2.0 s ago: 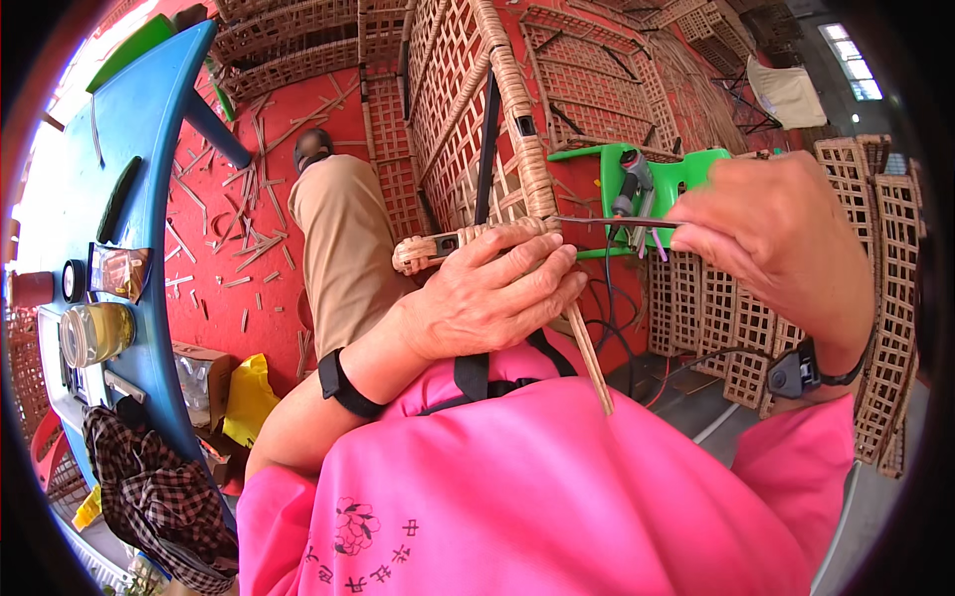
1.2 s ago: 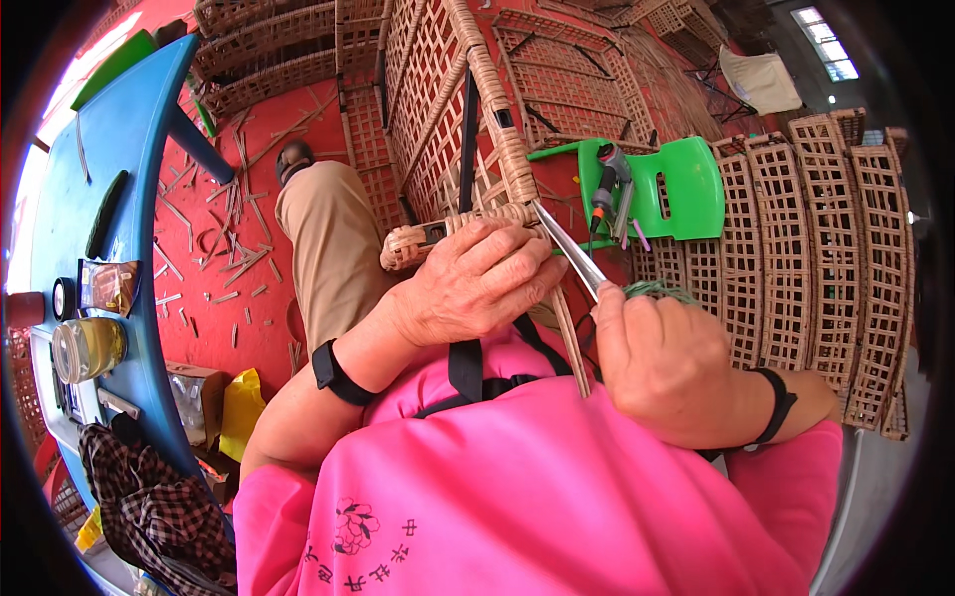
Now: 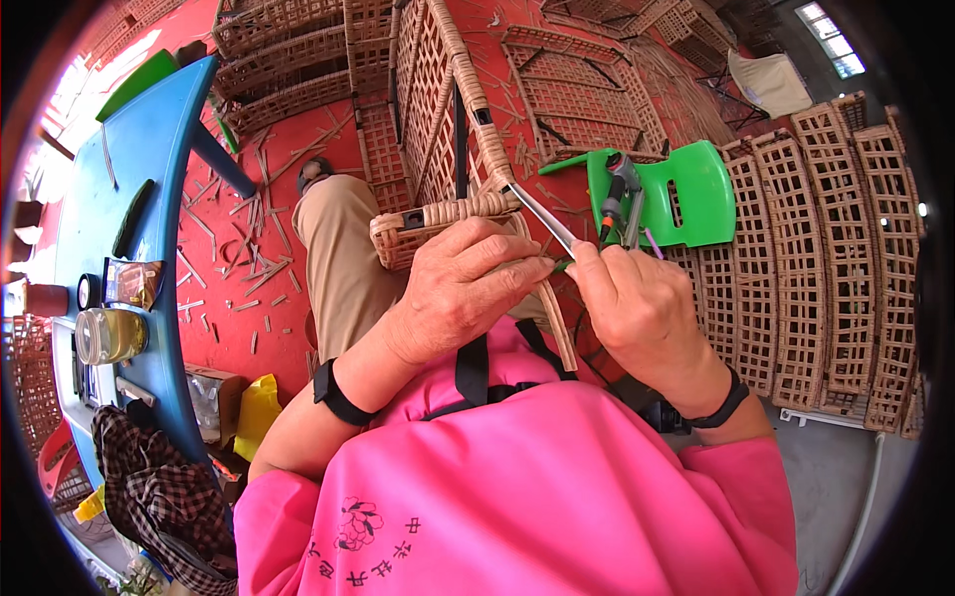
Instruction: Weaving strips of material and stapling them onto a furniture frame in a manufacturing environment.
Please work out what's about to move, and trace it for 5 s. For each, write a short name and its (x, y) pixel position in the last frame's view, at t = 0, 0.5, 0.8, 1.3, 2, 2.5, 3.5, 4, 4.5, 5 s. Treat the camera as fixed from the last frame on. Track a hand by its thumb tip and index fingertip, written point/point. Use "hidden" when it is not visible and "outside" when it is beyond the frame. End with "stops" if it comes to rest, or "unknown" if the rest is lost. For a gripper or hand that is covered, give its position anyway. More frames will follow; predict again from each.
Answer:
woven wicker furniture frame: (437, 119) (460, 91) (473, 95) (498, 114) (498, 115) (485, 126) (469, 103) (462, 104) (462, 98) (458, 89)
metal weaving tool with green string: (555, 228) (545, 241) (563, 248) (573, 276) stops
pink-handled snips: (651, 241) (651, 241) (651, 241) (657, 242) (658, 257) (638, 217) (560, 250) (570, 226) (571, 220) (562, 211)
tan weaving strip: (555, 316) (493, 118) (502, 134) (456, 131) (480, 165) (488, 173) (490, 136) (490, 129) (495, 124) (499, 119)
left hand: (525, 284)/(547, 263) (498, 142)/(485, 149) (498, 155)/(481, 149) (467, 164)/(465, 159) (484, 173)/(480, 163) (491, 164)/(476, 162) (486, 157)/(478, 159) (484, 158)/(475, 156) (494, 152)/(484, 151) (495, 151)/(483, 148)
right hand: (596, 273)/(588, 248) (577, 278)/(580, 258) (551, 345)/(580, 248) (629, 234)/(631, 229) (642, 246)/(644, 256) (652, 236)/(646, 234) (574, 291)/(543, 251) (594, 251)/(550, 257) (595, 249)/(569, 251) (581, 254)/(557, 234)

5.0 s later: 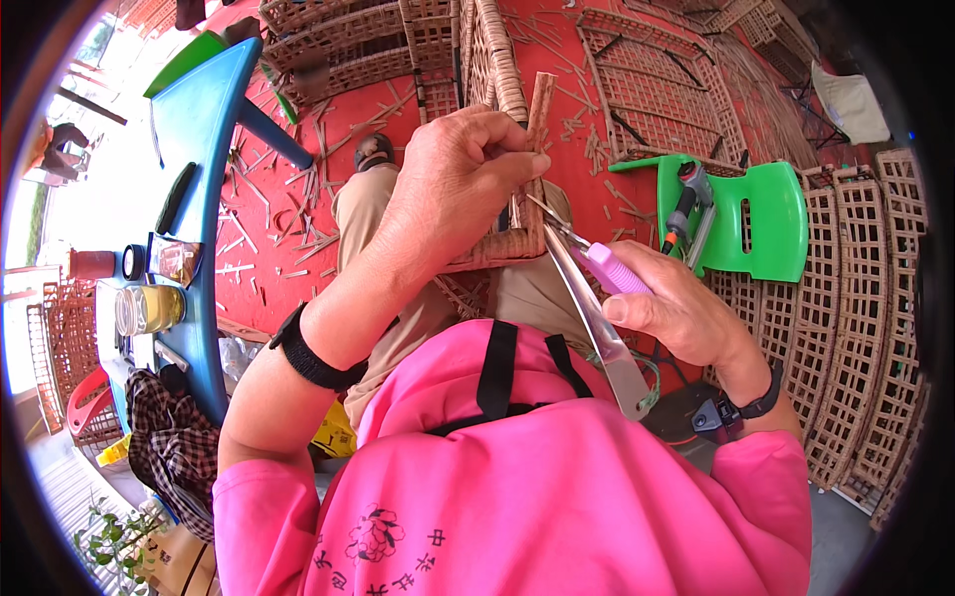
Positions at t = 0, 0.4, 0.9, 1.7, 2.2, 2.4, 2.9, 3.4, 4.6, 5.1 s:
woven wicker furniture frame: (489, 89) (489, 89) (467, 37) (470, 51) (472, 38) (468, 31) (497, 29) (501, 25) (531, 137) (514, 130)
pink-handled snips: (594, 253) (603, 262) (582, 248) (640, 199) (664, 244) (663, 256) (662, 268) (655, 273) hidden (727, 223)
left hand: (529, 165)/(519, 159) (539, 169)/(520, 164) (538, 173)/(528, 166) (465, 118)/(434, 73) (532, 246)/(533, 225) (532, 247)/(522, 227) (518, 240)/(506, 216) (503, 247)/(506, 217) (507, 274)/(504, 249) (517, 282)/(523, 261)
right hand: (607, 309)/(597, 266) (592, 326)/(609, 279) (586, 299)/(595, 267) (649, 209)/(617, 206) (688, 235)/(663, 241) (686, 245)/(669, 243) (679, 253)/(659, 261) (673, 254)/(654, 263) (712, 201)/(716, 199) (575, 347)/(594, 323)

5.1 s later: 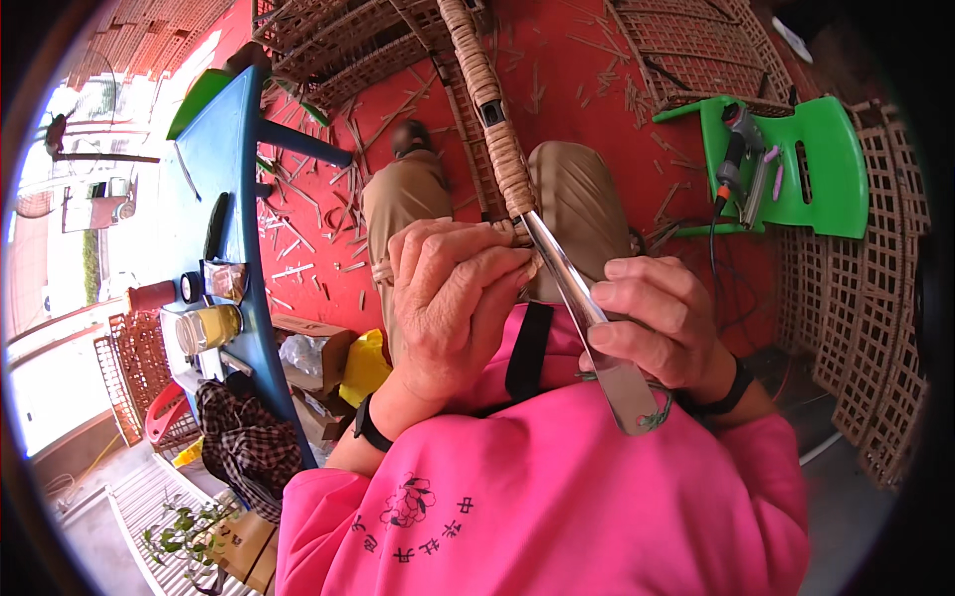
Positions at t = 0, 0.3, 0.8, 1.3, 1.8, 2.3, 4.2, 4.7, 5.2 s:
woven wicker furniture frame: (485, 112) (473, 112) (479, 112) (485, 113) (476, 119) (476, 110) (463, 22) (463, 31) (465, 58)
metal weaving tool with green string: (589, 316) (595, 318) (635, 292) (607, 325) (616, 326) (623, 313) (544, 244) (549, 267) (563, 288)
left hand: (520, 274)/(517, 253) (523, 268)/(516, 251) (525, 251)/(514, 245) (523, 228)/(508, 206) (518, 225)/(512, 212) (513, 246)/(514, 236) (515, 264)/(499, 217) (523, 262)/(506, 226) (535, 254)/(524, 230)
right hand: (586, 342)/(591, 322) (571, 355)/(579, 322) (616, 333)/(633, 286) (579, 337)/(587, 321) (581, 336)/(591, 311) (586, 322)/(601, 303) (518, 261)/(542, 200) (524, 261)/(538, 203) (545, 269)/(544, 236)

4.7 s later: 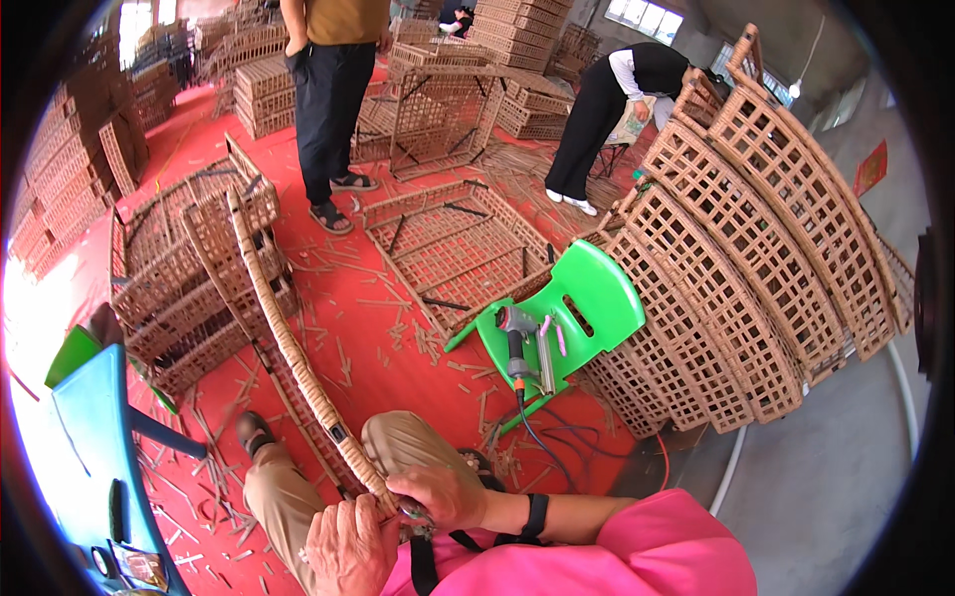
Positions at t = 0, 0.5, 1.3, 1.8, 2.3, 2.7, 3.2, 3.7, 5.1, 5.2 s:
woven wicker furniture frame: (295, 365) (295, 375) (295, 372) (280, 357) (276, 367) (278, 375) (276, 370) (280, 379) (314, 434) (320, 437)
metal weaving tool with green string: (413, 516) (432, 526) (432, 517) (409, 493) (407, 496) (409, 506) (402, 505) (415, 500) (425, 497) (423, 495)
left hand: (395, 520)/(372, 502) (399, 511)/(384, 499) (400, 495)/(385, 490) (392, 497)/(375, 500) (396, 500)/(375, 507) (401, 511)/(377, 521) (402, 526)/(380, 524) (407, 519)/(374, 520) (382, 531)/(356, 510) (386, 531)/(358, 512)
right hand: (394, 518)/(385, 478) (411, 517)/(399, 497) (411, 514)/(402, 495) (397, 515)/(384, 473) (392, 520)/(377, 477) (395, 531)/(379, 487) (398, 536)/(375, 483) (401, 519)/(395, 476) stops

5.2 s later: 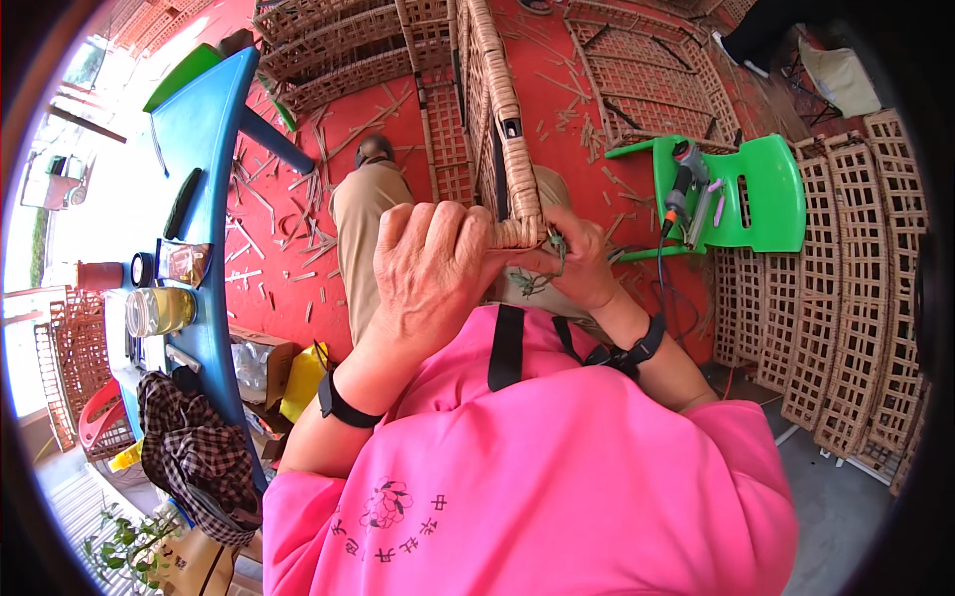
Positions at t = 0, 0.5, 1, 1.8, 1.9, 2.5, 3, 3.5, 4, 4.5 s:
woven wicker furniture frame: (489, 116) (502, 125) (512, 124) (518, 127) (516, 128) (518, 132) (508, 126) (523, 124) (530, 104) (520, 101)
metal weaving tool with green string: (555, 246) (554, 257) (541, 262) (544, 262) (542, 260) (565, 255) (542, 264) (557, 267) (677, 223) (712, 230)
left hand: (500, 259)/(488, 216) (510, 259)/(488, 225) (524, 263)/(510, 217) (544, 242)/(499, 236) (544, 238)/(494, 240) (536, 240)/(502, 218) (517, 264)/(508, 219) (553, 253)/(504, 231) (535, 243)/(480, 249) (519, 256)/(460, 258)
right hand: (506, 265)/(531, 215) (505, 266)/(530, 222) (526, 250)/(527, 222) (527, 247)/(533, 223) (525, 247)/(530, 224) (533, 259)/(541, 223) (523, 256)/(529, 218) (528, 258)/(529, 224) (670, 204)/(662, 202) (707, 224)/(712, 216)

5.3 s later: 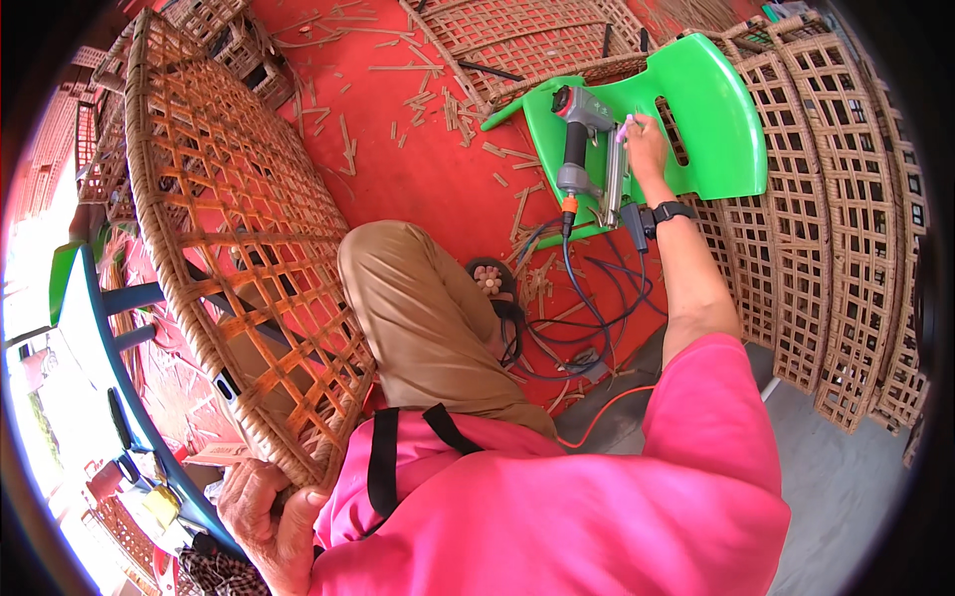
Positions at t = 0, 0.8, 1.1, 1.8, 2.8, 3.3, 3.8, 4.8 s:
woven wicker furniture frame: (239, 253) (245, 371) (229, 393) (200, 397) (205, 386) (205, 390) (198, 405) (194, 398)
grey pneumatic staple gun: (586, 146) (620, 118) (660, 265) outside outside outside outside outside
left hand: (321, 482)/(293, 492) (348, 487)/(286, 471) (344, 490)/(280, 470) (328, 492)/(281, 462) (339, 500)/(290, 482) (331, 497)/(285, 481) (323, 489)/(280, 472) (328, 492)/(282, 471)
right hand: (628, 122)/(637, 119) (620, 122)/(621, 99) (732, 382)/(714, 277) outside outside outside outside outside

